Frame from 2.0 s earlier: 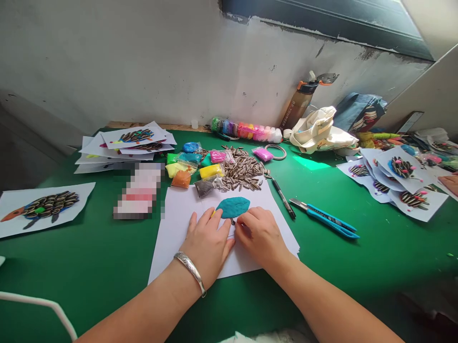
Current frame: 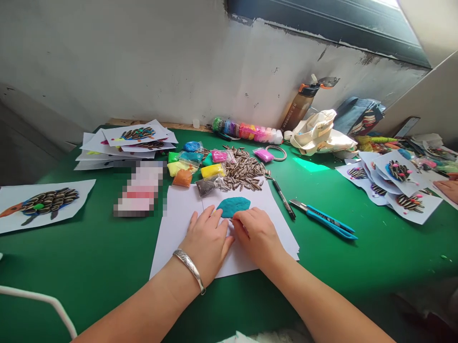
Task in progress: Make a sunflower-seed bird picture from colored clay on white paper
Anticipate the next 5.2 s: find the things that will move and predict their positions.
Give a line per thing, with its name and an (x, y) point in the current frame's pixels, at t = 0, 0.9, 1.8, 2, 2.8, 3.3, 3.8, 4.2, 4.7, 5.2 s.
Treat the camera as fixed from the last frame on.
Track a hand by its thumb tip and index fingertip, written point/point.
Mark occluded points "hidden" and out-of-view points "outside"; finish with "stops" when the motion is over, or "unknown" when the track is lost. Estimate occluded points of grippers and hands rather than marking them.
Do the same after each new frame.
right hand: (237, 219)/(236, 228) (241, 221)/(240, 230) (243, 220)/(242, 227) (244, 219)/(242, 226) (244, 216)/(242, 222) (244, 218)/(241, 225) (244, 216)/(239, 221) (244, 219)/(246, 229) stops

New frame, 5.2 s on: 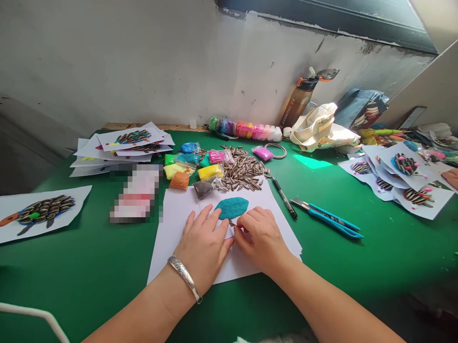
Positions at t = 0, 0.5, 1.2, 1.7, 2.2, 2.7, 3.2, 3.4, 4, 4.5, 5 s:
striped sunflower seed: (234, 225) (231, 222) (232, 222) (233, 223) (236, 227) (235, 228) (249, 210) (250, 210) (250, 208) (246, 213) (250, 207)
left hand: (228, 236)/(229, 224) (226, 237)/(228, 232) (227, 238)/(227, 232) (226, 238)/(227, 232) (228, 238)/(229, 234) (229, 237)/(231, 231) (230, 236)/(234, 226) (231, 236)/(235, 222) (228, 232)/(231, 218) stops
right hand: (241, 224)/(245, 234) (237, 224)/(243, 234) (238, 226)/(243, 236) (240, 226)/(245, 236) (244, 229)/(248, 238) (243, 229)/(248, 239) (256, 213)/(258, 223) (258, 213)/(258, 222) (256, 212)/(257, 221) (252, 216)/(254, 224) (255, 210)/(256, 218)

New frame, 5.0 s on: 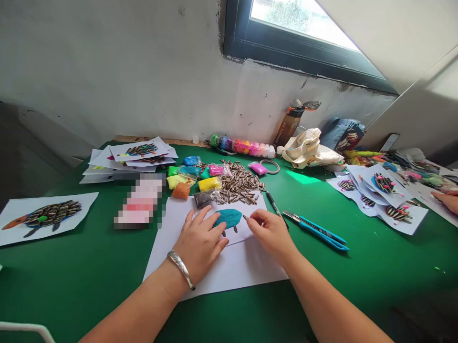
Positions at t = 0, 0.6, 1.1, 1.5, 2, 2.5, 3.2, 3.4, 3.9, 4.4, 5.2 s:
striped sunflower seed: (245, 217) (249, 205) (246, 203) (244, 203) (244, 205) (248, 209) (215, 218) (216, 220) (213, 225) stops
left hand: (223, 237)/(226, 229) (209, 224)/(215, 216) (203, 216)/(208, 209) (204, 211)/(208, 211) (205, 212)/(214, 211) (210, 215)/(218, 218) (204, 214)/(214, 214) (203, 217)/(212, 219) (206, 227)/(211, 233) (206, 231)/(209, 240) (208, 231)/(210, 239)
right hand: (249, 220)/(250, 229) (253, 207)/(253, 211) (250, 204)/(249, 208) (250, 204)/(247, 207) (250, 205)/(249, 211) (255, 209)/(255, 215) (222, 218)/(217, 225) (220, 218)/(217, 226) (220, 222)/(219, 230) (219, 222)/(221, 233) (222, 221)/(220, 227)

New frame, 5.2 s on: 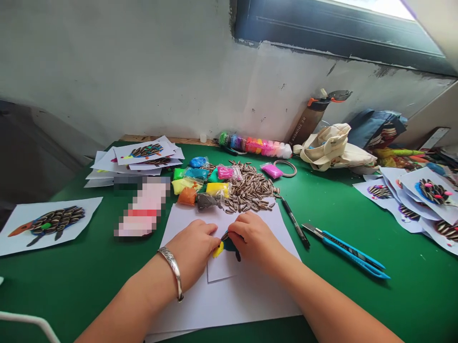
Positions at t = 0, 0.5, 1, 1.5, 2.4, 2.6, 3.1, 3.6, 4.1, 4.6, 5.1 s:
striped sunflower seed: hidden hidden hidden (260, 205) (233, 234) (227, 239) (226, 238) (225, 240) (230, 240) stops
left hand: (215, 245)/(218, 254) (215, 239)/(215, 249) (217, 241)/(214, 252) (216, 235)/(218, 238) (216, 233)/(223, 230) (218, 234)/(223, 231) (219, 235)/(223, 233) (223, 236)/(225, 233) (224, 235)/(227, 231) (225, 236)/(225, 232) (224, 234)/(230, 232)
right hand: (232, 233)/(229, 241) (246, 204)/(241, 208) (242, 200)/(239, 206) (265, 208)/(258, 207) (243, 234)/(234, 236) (233, 239)/(225, 244) (232, 237)/(227, 242) (232, 237)/(229, 247) (238, 235)/(239, 246) (239, 231)/(237, 238) (231, 216)/(229, 220)

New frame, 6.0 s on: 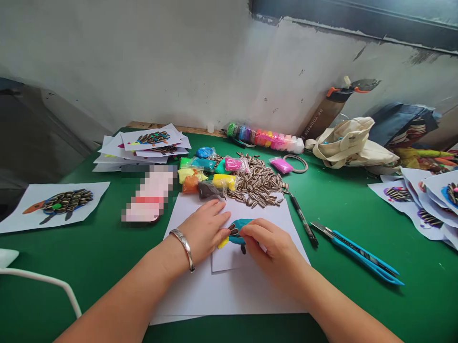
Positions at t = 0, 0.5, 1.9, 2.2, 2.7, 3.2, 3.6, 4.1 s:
striped sunflower seed: hidden hidden hidden hidden hidden hidden (254, 198) (243, 224)
left hand: (229, 228)/(230, 221) (230, 230)/(230, 221) (229, 232)/(231, 222) (229, 232)/(231, 221) (229, 233)/(231, 220) (232, 237)/(231, 220) (231, 244)/(231, 217) (233, 242)/(232, 217)

